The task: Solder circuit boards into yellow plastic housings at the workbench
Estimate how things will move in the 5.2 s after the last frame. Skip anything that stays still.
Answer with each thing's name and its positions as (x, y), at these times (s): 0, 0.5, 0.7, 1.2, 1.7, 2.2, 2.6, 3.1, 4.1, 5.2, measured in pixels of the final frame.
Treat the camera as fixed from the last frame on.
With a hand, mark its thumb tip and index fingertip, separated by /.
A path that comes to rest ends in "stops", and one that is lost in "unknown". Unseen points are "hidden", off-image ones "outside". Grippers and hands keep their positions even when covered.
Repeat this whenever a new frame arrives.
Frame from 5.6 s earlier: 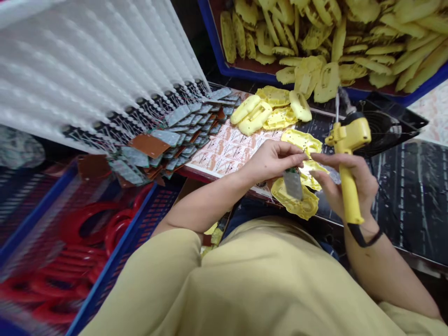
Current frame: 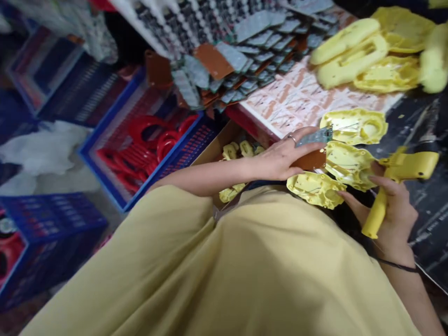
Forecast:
yellow soldering gun: (399, 173) (355, 146) (431, 182) outside (447, 184) (444, 203) outside outside outside (416, 197)
yellow plastic housing: (316, 189) (227, 155) hidden hidden hidden hidden hidden hidden hidden hidden
yellow plastic housing: (402, 28) (402, 28) (402, 28) (426, 67) (392, 90) (401, 67) stops
yellow plastic housing: (434, 56) (434, 56) (434, 56) outside outside stops
yellow plastic housing: (389, 74) (389, 74) (389, 74) (399, 111) (359, 110) (372, 102) (372, 102) (372, 102) (372, 102) (400, 105)
yellow plastic housing: (352, 63) (352, 63) (352, 63) (368, 103) (354, 159) (342, 149) (342, 153) (344, 145) (352, 129) (362, 150)
yellow plastic housing: hidden hidden hidden hidden (414, 150) (414, 150) (414, 150) (414, 150) (379, 184) (386, 183)
yellow plastic housing: (343, 41) (343, 41) (343, 41) (365, 114) (385, 177) (388, 184) (388, 186) (390, 195) (442, 234) (391, 219)
left hand: (302, 173)/(323, 144) (231, 161)/(234, 148) (267, 140)/(275, 141) (359, 126)/(381, 91) (362, 122)/(385, 106) (344, 132)/(350, 130) (328, 160)/(345, 151) (321, 155)/(320, 164) (370, 168)/(385, 182) (339, 158)/(366, 143)
right hand: (334, 188)/(359, 174) (304, 170)/(316, 160) (359, 187)/(371, 186) (417, 211)/outside (377, 191)/(398, 182) (382, 204)/(401, 197) (380, 209)/(406, 203) (384, 215)/(412, 206) (425, 241)/outside (365, 205)/(379, 196)

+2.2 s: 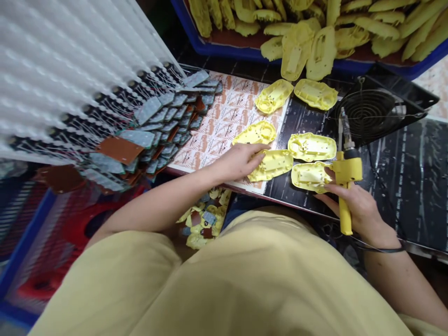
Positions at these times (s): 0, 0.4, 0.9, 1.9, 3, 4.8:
yellow soldering gun: (345, 175) (353, 176) (358, 176) (409, 185) (331, 179) (355, 164)
yellow plastic housing: (254, 136) (254, 136) (254, 136) (254, 136) (280, 125) (282, 119)
yellow plastic housing: (272, 164) (273, 167) (272, 159) (269, 147) (285, 158) (282, 145)
yellow plastic housing: (312, 147) (312, 147) (312, 147) (309, 178) (306, 180) (302, 167)
yellow plastic housing: (313, 176) (314, 177) (319, 183) (356, 200) (322, 207) (309, 196)
left hand: (262, 154)/(270, 147) (265, 179)/(275, 165) (260, 176)/(264, 182) (297, 169)/(315, 172) (275, 170)/(288, 150) (179, 83)/(192, 83)
right hand: (318, 193)/(320, 185) (322, 196)/(326, 187) (328, 199)/(333, 186) (358, 206)/(369, 188) (308, 200)/(310, 190) (322, 184)/(319, 182)

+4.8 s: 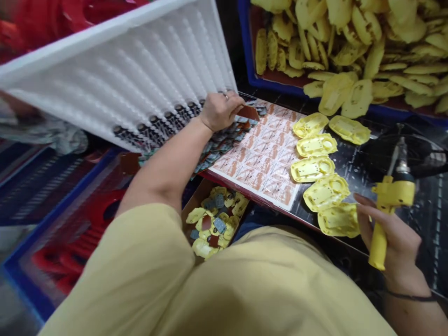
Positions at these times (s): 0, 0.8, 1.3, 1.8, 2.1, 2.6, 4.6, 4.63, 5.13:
yellow soldering gun: (390, 199) (386, 204) (382, 209) (401, 196) (404, 198) (375, 209) hidden hidden (380, 257)
yellow plastic housing: (341, 220) (341, 220) (341, 220) (341, 220) (341, 220) (338, 221) (323, 208) stops
brown and green circuit board: (248, 113) (331, 205) (318, 215) (320, 227) (321, 227) (278, 211) hidden hidden hidden
left hand: (242, 107)/(245, 107) (326, 184)/(319, 178) (358, 203)/(327, 193) (373, 223)/(335, 210) (368, 221)/(334, 208) (311, 196)/(311, 199) stops
right hand: (351, 212)/(350, 209) (339, 214)/(351, 222) (329, 223)/(345, 221) (346, 206)/(371, 210) (348, 209)/(364, 211) (338, 237)/(348, 218) unknown

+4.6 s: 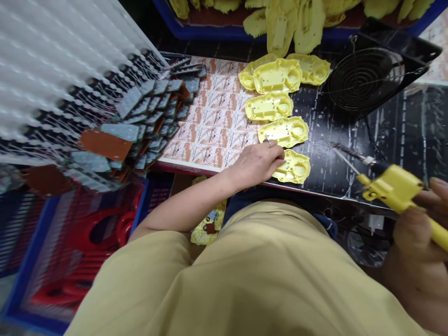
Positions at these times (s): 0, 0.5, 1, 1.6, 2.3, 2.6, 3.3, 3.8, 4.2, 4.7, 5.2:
yellow soldering gun: hidden (348, 198) (345, 197) (343, 197) (339, 195) (340, 198) (343, 206) (333, 203) (342, 204) (329, 126) (318, 116)
left hand: (279, 158)/(279, 161) (278, 160)/(278, 162) (277, 159)/(278, 160) (278, 159)/(278, 160) (277, 160)/(278, 161) (278, 159)/(278, 161) (277, 167)/(278, 171) (279, 166)/(279, 170) (279, 166)/(279, 169) (285, 168)/(285, 169) (150, 82)/(166, 89)

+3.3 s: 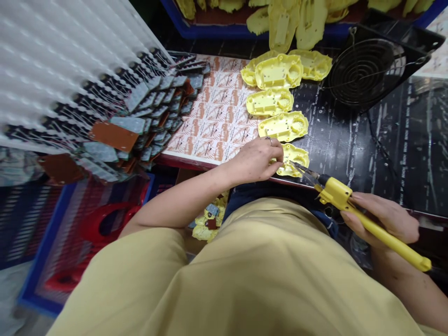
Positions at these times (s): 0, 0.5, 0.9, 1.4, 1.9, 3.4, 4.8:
yellow soldering gun: (342, 200) (332, 198) (341, 198) (328, 119) (317, 109) (316, 120) (319, 138)
brown and green circuit board: hidden hidden hidden hidden hidden (110, 5) (284, 144)
left hand: (276, 161)/(278, 166) (279, 160)/(278, 165) (278, 160)/(279, 164) (285, 163)/(285, 164) (156, 78)/(172, 84) (82, 4)/(136, 24) (271, 140)/(274, 144)
right hand: (341, 203)/(344, 202) (334, 208)/(335, 209) (341, 207)/(343, 208) (306, 141)/(305, 135) (302, 133)/(295, 124) (298, 145)/(294, 138) (304, 155)/(290, 158)

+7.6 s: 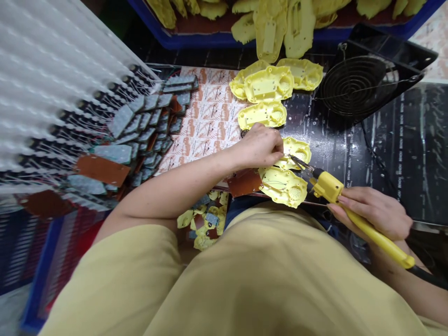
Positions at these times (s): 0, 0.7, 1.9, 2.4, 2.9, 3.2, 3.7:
yellow soldering gun: (333, 193) (344, 191) (334, 191) (354, 175) (334, 153) (381, 181) (336, 192)
left hand: (277, 155)/(277, 159) (275, 153)/(277, 158) (276, 153)/(278, 157) (276, 154)/(277, 157) (279, 149)/(282, 151) (278, 152)/(281, 154) (281, 151)/(280, 154)
right hand: (329, 201)/(335, 204) (335, 197)/(355, 184) (325, 199)/(336, 203) (334, 188)/(364, 163) (310, 171)/(307, 163) (358, 195)/(402, 169) (331, 198)/(342, 190)

